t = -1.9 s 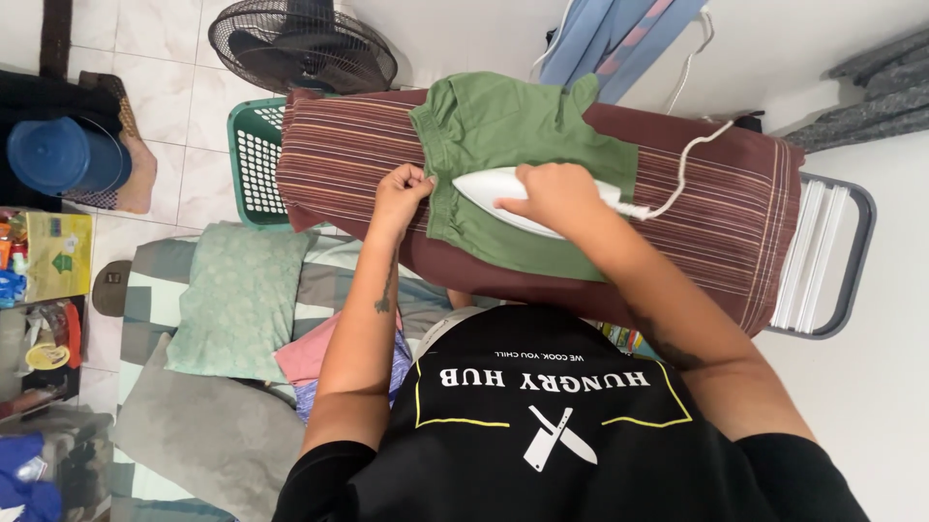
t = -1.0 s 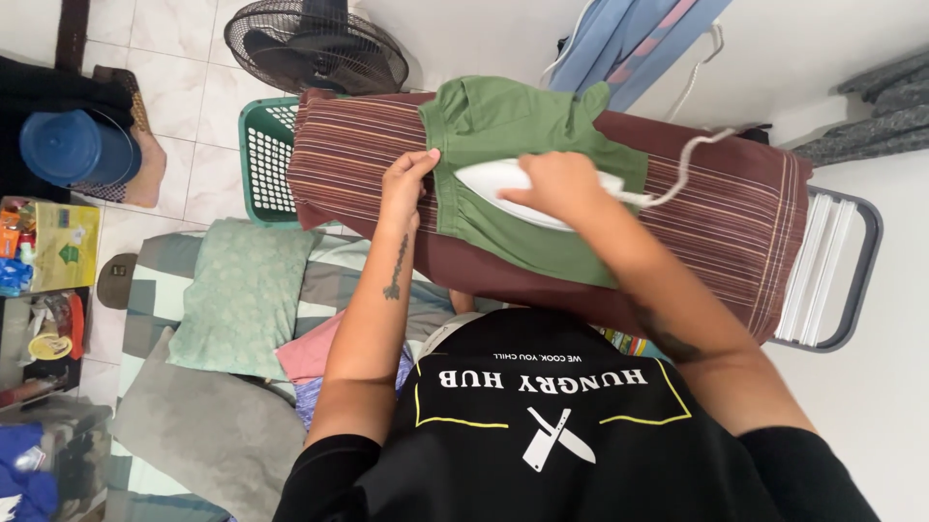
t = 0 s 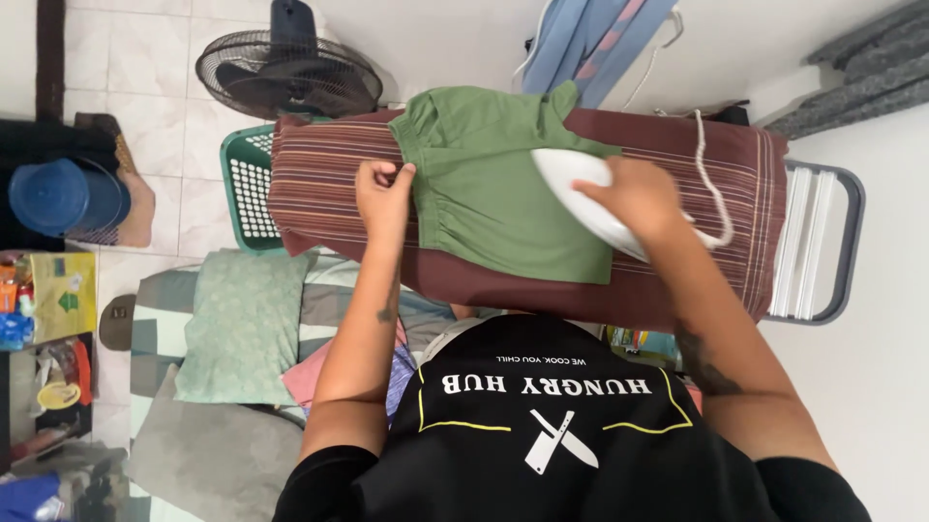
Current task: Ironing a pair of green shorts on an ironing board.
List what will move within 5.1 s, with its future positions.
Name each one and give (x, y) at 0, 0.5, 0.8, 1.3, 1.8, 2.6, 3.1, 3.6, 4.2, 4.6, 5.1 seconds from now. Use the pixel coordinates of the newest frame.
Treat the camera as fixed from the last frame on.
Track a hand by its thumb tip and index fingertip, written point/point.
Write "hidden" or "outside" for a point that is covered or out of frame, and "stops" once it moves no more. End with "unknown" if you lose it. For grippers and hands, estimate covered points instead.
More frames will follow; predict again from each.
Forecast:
green shorts: (501, 186) (538, 191) (537, 189) (536, 179) (529, 188) (521, 218) (516, 210) (517, 100) (554, 78) (447, 136) (501, 188)
white clothes iron: (598, 200) (656, 194) (663, 181) (716, 199) (750, 188) stops
left hand: (410, 164)/(399, 170) (568, 104)/(583, 95) (555, 100)/(554, 89) (575, 220)/(566, 170) (465, 220)/(427, 193) (430, 209)/(420, 221) (417, 184)/(413, 186) (367, 74)/(357, 86) (393, 61)/outside (273, 45)/outside (523, 67)/(525, 49)
right hand: (573, 187)/(607, 181) (603, 194)/(637, 181) (608, 172)/(645, 167) (684, 174)/(725, 171) (608, 242)/(631, 242) (555, 88)/(563, 83) (559, 83)/(556, 56) (731, 16)/outside (794, 50)/outside (668, 214)/(688, 199) (602, 273)/(593, 280)

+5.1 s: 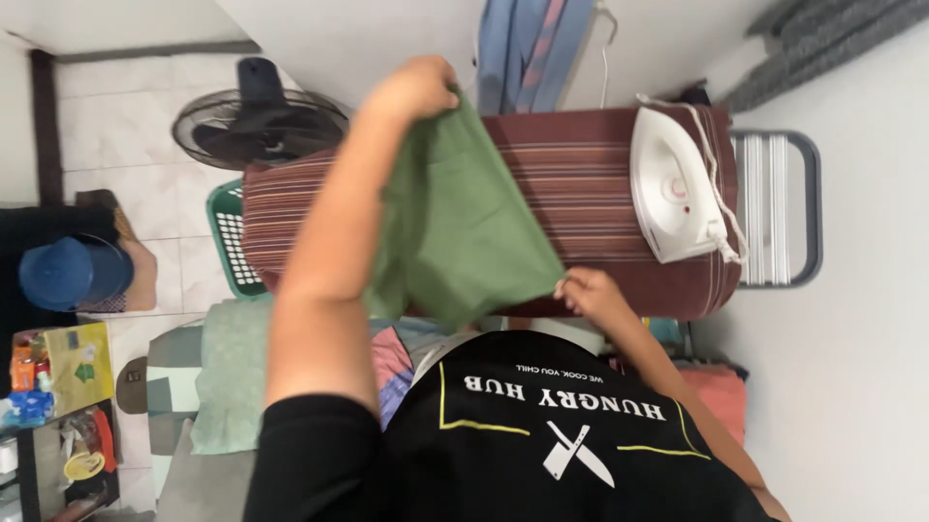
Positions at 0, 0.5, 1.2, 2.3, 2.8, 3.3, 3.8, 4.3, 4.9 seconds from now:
green shorts: (453, 218) (474, 229) (464, 243) (465, 238) (457, 237) (451, 233) (446, 231) (438, 234) (435, 232)
white clothes iron: (675, 186) (665, 190) (561, 258) (546, 238) (529, 236) (531, 269) (529, 277) (485, 233) (460, 226)
left hand: (453, 103)/(453, 87) (500, 130)/(488, 124) (490, 173)/(491, 169) (487, 117)/(477, 123) (496, 129)/(473, 130) (482, 142)/(465, 125) (462, 140)/(443, 129) (440, 143)/(424, 131) (434, 146)/(417, 137)
right hand: (564, 284)/(557, 292) (676, 209)/(702, 192) (584, 266)/(576, 218) (575, 244)/(563, 195) (555, 241)/(543, 195) (562, 280)/(547, 232) (566, 292)/(545, 245) (517, 235)/(495, 187) (491, 223)/(465, 180)

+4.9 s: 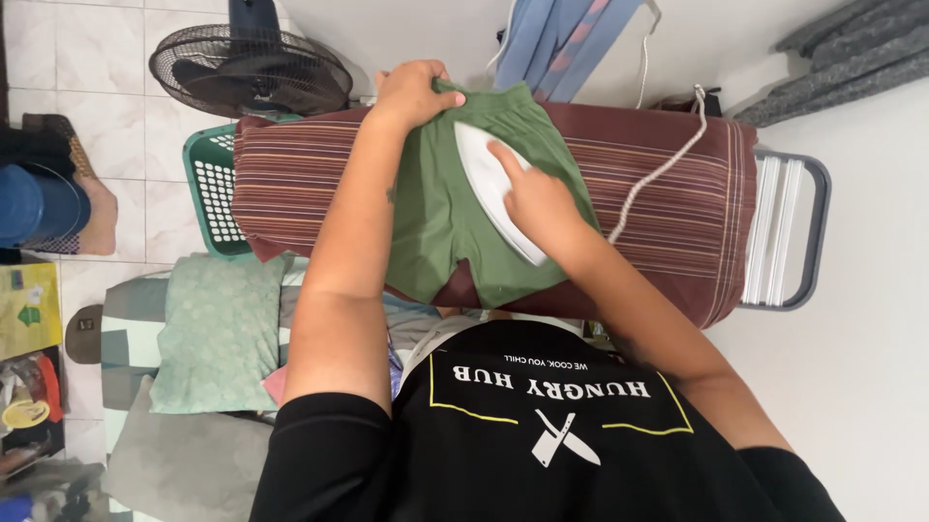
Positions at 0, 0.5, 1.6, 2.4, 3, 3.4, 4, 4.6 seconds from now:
green shorts: (450, 196) (460, 197) (454, 185) (446, 194) (450, 195) (445, 197) (449, 189) (474, 174)
white clothes iron: (501, 191) (523, 253) (538, 290) (531, 277) (561, 273) (545, 266) (559, 254) (685, 193)
left hand: (462, 103)/(444, 91) (462, 110)/(452, 98) (392, 257)/(398, 252) (416, 250)/(400, 226) (462, 288)/(469, 280) (485, 305)/(481, 301) (360, 210)/(361, 209) (390, 95)/(387, 65)
right hand: (516, 193)/(497, 143) (544, 267)/(519, 221) (572, 309)/(528, 279) (560, 290)/(506, 279) (595, 288)/(537, 276) (577, 281)/(533, 252) (583, 268)/(558, 225) (684, 187)/(684, 131)

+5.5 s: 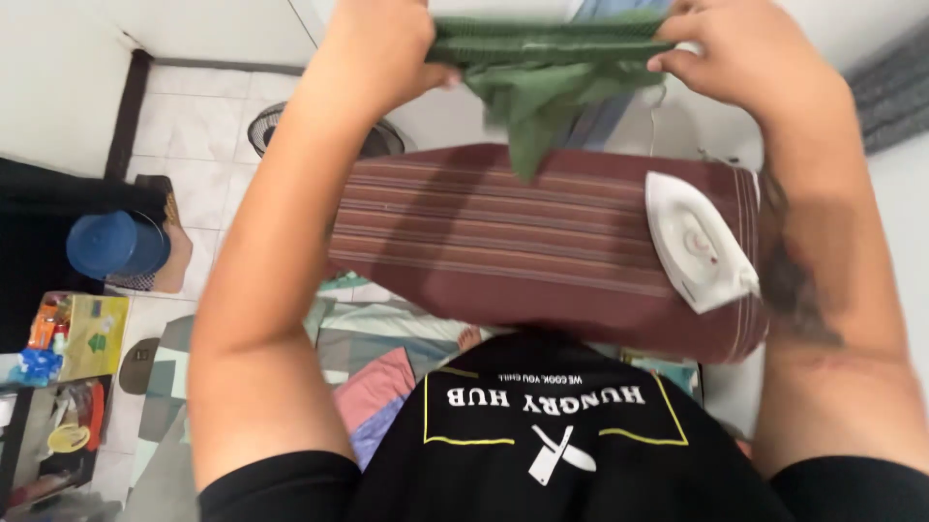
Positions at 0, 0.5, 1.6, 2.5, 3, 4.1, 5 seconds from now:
green shorts: (544, 73) (553, 83) (640, 91) (548, 126) (521, 152) (579, 173) (528, 239)
left hand: (468, 70)/(420, 37) (485, 21)/outside (435, 91)/(383, 20) (570, 71)/(548, 29) (568, 131)/(545, 91) (554, 142)/(572, 94) (442, 247)/(427, 230)
right hand: (655, 64)/(664, 52) (678, 10)/outside (877, 66)/(918, 42) (646, 95)/(676, 65) (552, 169)/(558, 112) (644, 237)/(640, 204) (570, 318)/(571, 305)

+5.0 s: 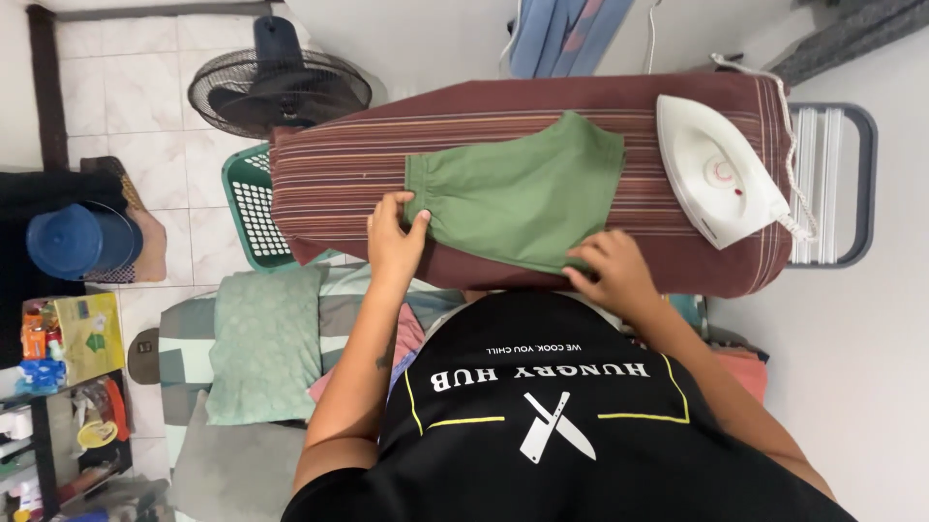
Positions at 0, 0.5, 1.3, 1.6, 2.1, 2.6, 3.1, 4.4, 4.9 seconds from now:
green shorts: (518, 193) (522, 200) (514, 198) (521, 204) (518, 204) (566, 209) (570, 223) (615, 349) (688, 308)
left hand: (427, 213)/(408, 197) (416, 211)/(403, 198) (565, 196)/(566, 151) (484, 195)/(482, 171) (449, 199)/(434, 182) (595, 230)/(573, 176) (541, 184)/(554, 172) (584, 335)/(593, 317) (533, 355)/(537, 344)
right hand: (571, 273)/(571, 259) (599, 276)/(590, 262) (587, 151)/(589, 131) (575, 197)/(568, 184) (522, 221)/(532, 181) (523, 243)/(536, 207) (617, 265)/(611, 247) (641, 367)/(655, 345) (706, 315)/(711, 306)

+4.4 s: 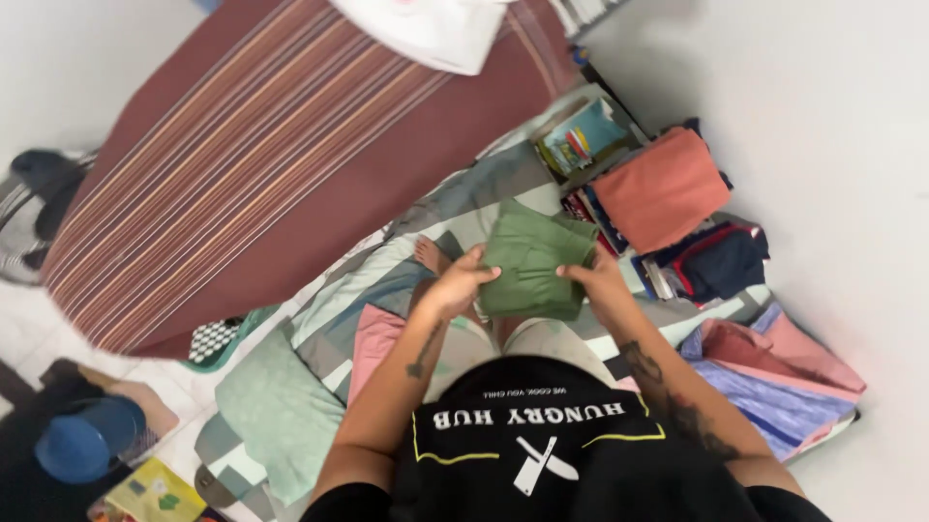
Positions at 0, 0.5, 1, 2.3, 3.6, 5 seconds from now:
green shorts: (534, 264) (596, 165) (530, 111) hidden hidden outside
olive-grey shorts: hidden hidden hidden (177, 327) outside (252, 476)
left hand: (500, 270)/(502, 244) (482, 306)/(482, 292) (430, 262)/(436, 255) (238, 350)/(239, 346) outside outside
right hand: (562, 269)/(567, 236) (621, 156)/(623, 142) (550, 109)/(565, 84) (174, 405)/(152, 417) (182, 421)/(109, 394) (487, 225)/(514, 162)

